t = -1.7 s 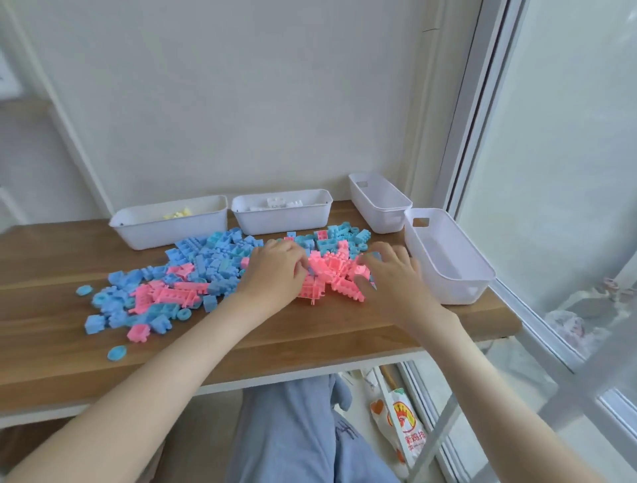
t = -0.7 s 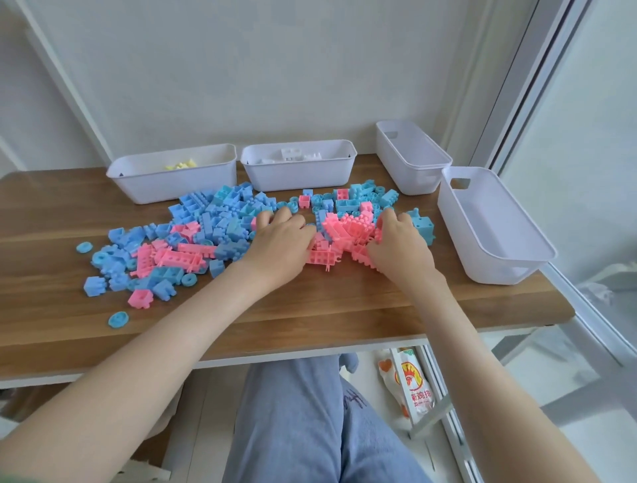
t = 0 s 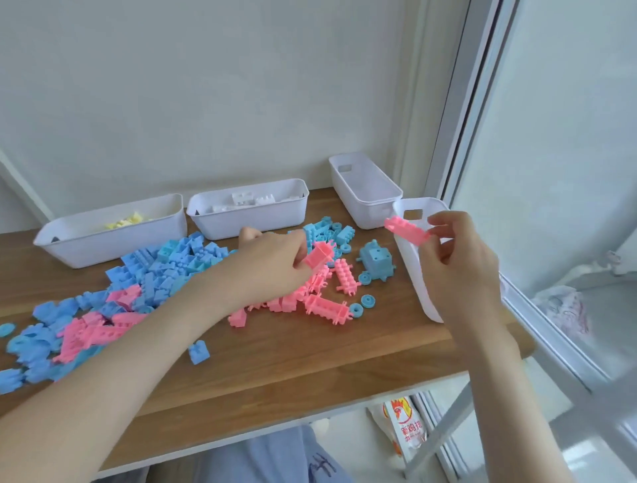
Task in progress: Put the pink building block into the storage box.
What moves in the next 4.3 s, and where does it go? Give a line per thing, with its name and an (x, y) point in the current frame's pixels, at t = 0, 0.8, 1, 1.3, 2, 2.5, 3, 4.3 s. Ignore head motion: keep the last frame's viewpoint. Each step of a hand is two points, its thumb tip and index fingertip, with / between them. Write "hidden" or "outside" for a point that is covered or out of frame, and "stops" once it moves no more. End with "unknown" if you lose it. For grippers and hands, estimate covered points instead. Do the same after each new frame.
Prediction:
long pink block: (406, 230) (427, 274) hidden hidden hidden hidden hidden hidden
studded pink block: (345, 277) (345, 277) (345, 277) (345, 277) (345, 277) (339, 272) (427, 251) hidden
pink block with pegs: hidden hidden hidden hidden (307, 284) (307, 284) (380, 288) hidden
left hand: (313, 249)/(300, 258) (352, 270)/(364, 253) (317, 308)/(321, 286) (310, 296)/(304, 237) (291, 283)/(291, 280) (303, 279)/(300, 276) (361, 285)/(362, 285) (207, 292)/(223, 280)
right hand: (432, 234)/(426, 219) (394, 259)/(387, 233) (313, 323)/(312, 283) (332, 309)/(335, 296) (380, 266)/(376, 245) (349, 282)/(348, 258) (431, 252)/(440, 232) (271, 310)/(263, 284)

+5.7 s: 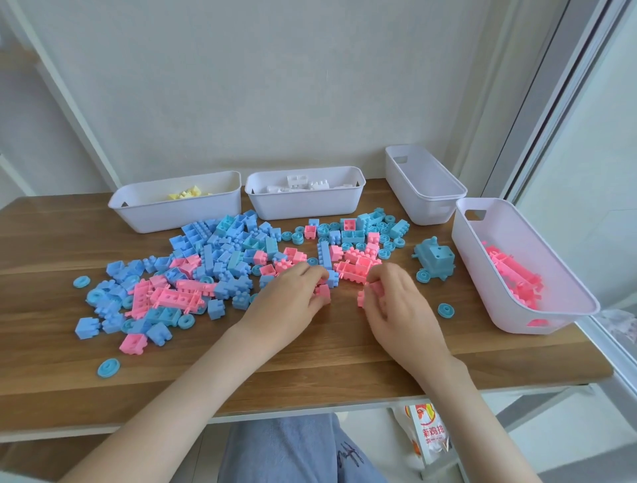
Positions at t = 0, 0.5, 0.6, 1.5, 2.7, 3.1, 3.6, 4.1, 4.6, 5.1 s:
small pink block: (321, 293) (336, 291) (346, 281) hidden hidden hidden hidden hidden hidden hidden
small pink block: (368, 295) (369, 292) (394, 270) hidden hidden hidden hidden hidden hidden hidden
long flat pink block: hidden hidden hidden (298, 275) (324, 234) (498, 220) hidden hidden hidden hidden
long studded pink block: hidden hidden hidden hidden (360, 269) (360, 269) (360, 269) (357, 263) (412, 225) hidden
left hand: (332, 286)/(334, 264) (350, 291)/(348, 281) (359, 279)/(359, 271) (470, 224)/(493, 199) (333, 228)/(310, 256) (522, 239)/(467, 227) (500, 259)/(483, 209) (337, 292)/(312, 241) (390, 229)/(375, 223) (536, 233)/(510, 205)
right hand: (366, 289)/(365, 284) (362, 291)/(365, 281) (388, 272)/(393, 264) (516, 219)/(499, 214) (396, 219)/(393, 225) (551, 220)/(549, 234) (521, 245)/(525, 205) (354, 270)/(365, 238) (406, 223)/(416, 217) (534, 238)/(538, 211)

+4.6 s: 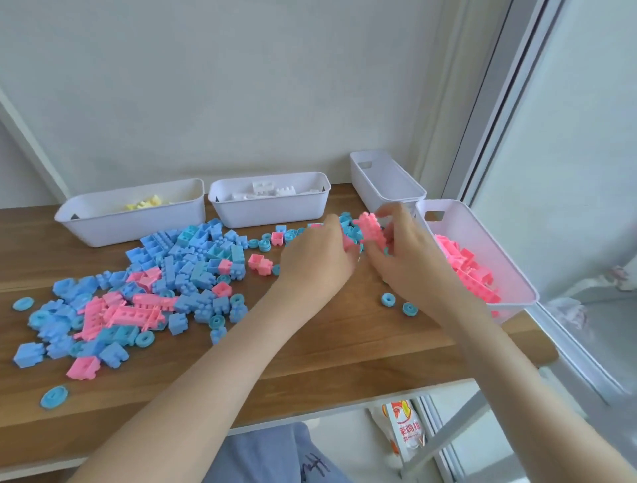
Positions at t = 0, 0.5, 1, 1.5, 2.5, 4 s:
bunch of long pink blocks: (138, 313) (138, 313) (138, 313) (138, 313) (134, 300) (407, 192)
long pink plate block: (93, 319) (93, 319) (93, 319) (87, 320) (75, 322) (373, 226)
left hand: (350, 233)/(337, 229) (483, 232)/(459, 206) (272, 248)/(283, 212) (140, 307)/(158, 287) (52, 325)/(40, 338) (369, 226)/(370, 242)
right hand: (365, 227)/(374, 221) (482, 236)/(484, 211) (316, 282)/(319, 234) (303, 277)/(289, 249) (144, 299)/(124, 280) (420, 200)/(409, 179)

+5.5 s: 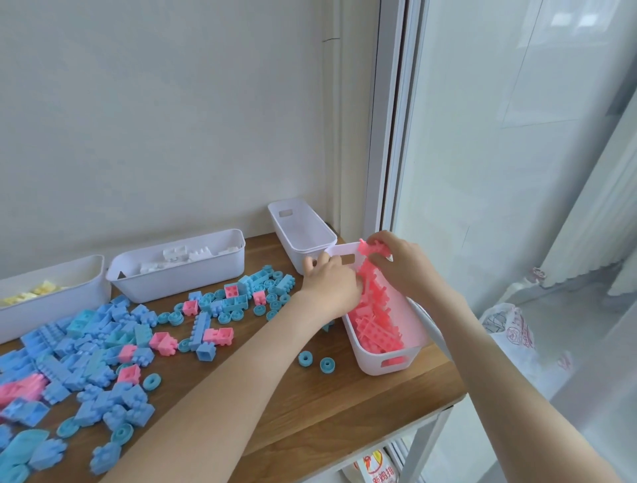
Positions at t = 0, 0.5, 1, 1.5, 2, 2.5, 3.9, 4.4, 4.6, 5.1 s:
bunch of long pink blocks: (372, 251) (366, 257) (360, 273) (351, 267) hidden hidden hidden hidden hidden hidden
small pink cube block: (224, 337) (224, 337) (224, 337) (224, 337) (224, 337) (224, 337) (213, 334) (156, 345) (160, 346) (250, 288)
small pink cube block: (211, 336) (211, 336) (211, 336) (211, 336) (211, 336) (211, 336) (211, 336) (211, 336) (213, 354) (300, 266)
left hand: (356, 269)/(349, 283) (348, 261)/(335, 233) (356, 281)/(351, 274) (341, 256)/(332, 263) (324, 256)/(313, 257) (347, 274)/(341, 278) (226, 330)/(221, 326) (165, 333)/(144, 340) (163, 338)/(151, 336) (255, 278)/(243, 281)
right hand: (370, 249)/(370, 241) (377, 253)/(364, 240) (360, 276)/(360, 265) (361, 273)/(350, 242) (361, 273)/(358, 279) (358, 279)/(350, 271) (254, 316)/(249, 290) (218, 320)/(200, 318) (206, 353)/(186, 350) (289, 268)/(286, 260)

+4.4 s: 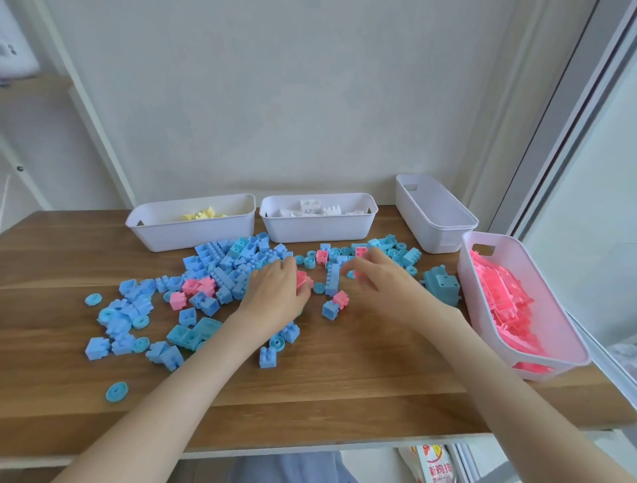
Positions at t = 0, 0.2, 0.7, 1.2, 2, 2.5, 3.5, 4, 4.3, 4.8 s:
small pink cube block: (303, 280) (304, 281) (400, 250) (497, 268) hidden hidden hidden hidden hidden hidden
small pink cube block: (340, 299) (344, 302) (454, 240) hidden hidden hidden hidden hidden hidden hidden
pair of small pink blocks: (303, 280) (303, 280) (303, 280) (303, 280) (303, 280) (303, 280) (303, 280) (303, 281) (306, 291) (324, 265)
small pink cube block: (277, 298) (277, 298) (277, 298) (277, 298) (277, 298) (277, 292) (278, 297) (276, 296) (282, 298) (283, 282)
left hand: (311, 272)/(294, 273) (309, 275)/(297, 271) (408, 242)/(391, 242) (515, 271)/(493, 254) (262, 267)/(280, 254) (289, 296)/(288, 280) (278, 285)/(276, 285) (283, 296)/(279, 281) (283, 298)/(280, 285) (288, 280)/(291, 279)
right hand: (358, 272)/(340, 267) (343, 299)/(325, 291) (450, 239)/(446, 230) (539, 255)/(531, 227) (355, 250)/(354, 248) (337, 258)/(321, 250) (315, 247)/(318, 262) (301, 283)/(296, 274) (300, 292)/(300, 286) (311, 265)/(308, 257)

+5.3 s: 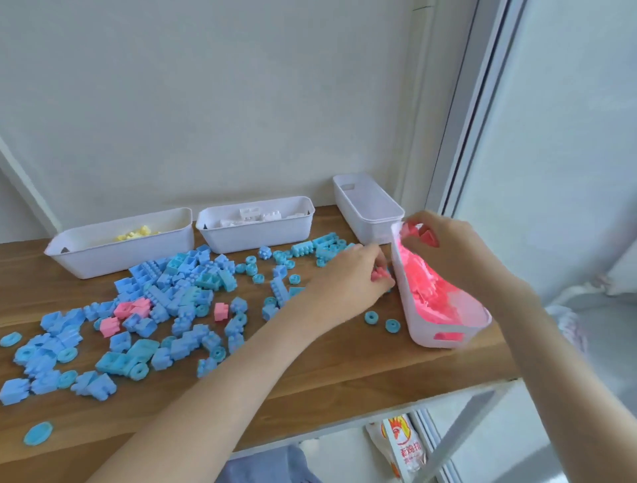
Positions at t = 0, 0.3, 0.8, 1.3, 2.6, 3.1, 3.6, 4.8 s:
pair of small pink blocks: (418, 233) (434, 256) hidden hidden hidden hidden hidden hidden
small pink cube block: (221, 312) (221, 312) (221, 312) (221, 312) (221, 312) (221, 312) (221, 312) (182, 302)
left hand: (390, 269)/(385, 263) (420, 267)/(419, 250) (428, 279)/(430, 276) (431, 286)/(442, 269) (422, 290)/(426, 248) (377, 272)/(388, 246) (157, 322)/(172, 306) (110, 307)/(127, 297)
right hand: (404, 235)/(402, 226) (431, 259)/(421, 245) (430, 240)/(420, 234) (434, 236)/(415, 240) (444, 275)/(439, 270) (373, 258)/(370, 237) (209, 318)/(195, 295) (163, 299)/(162, 302)

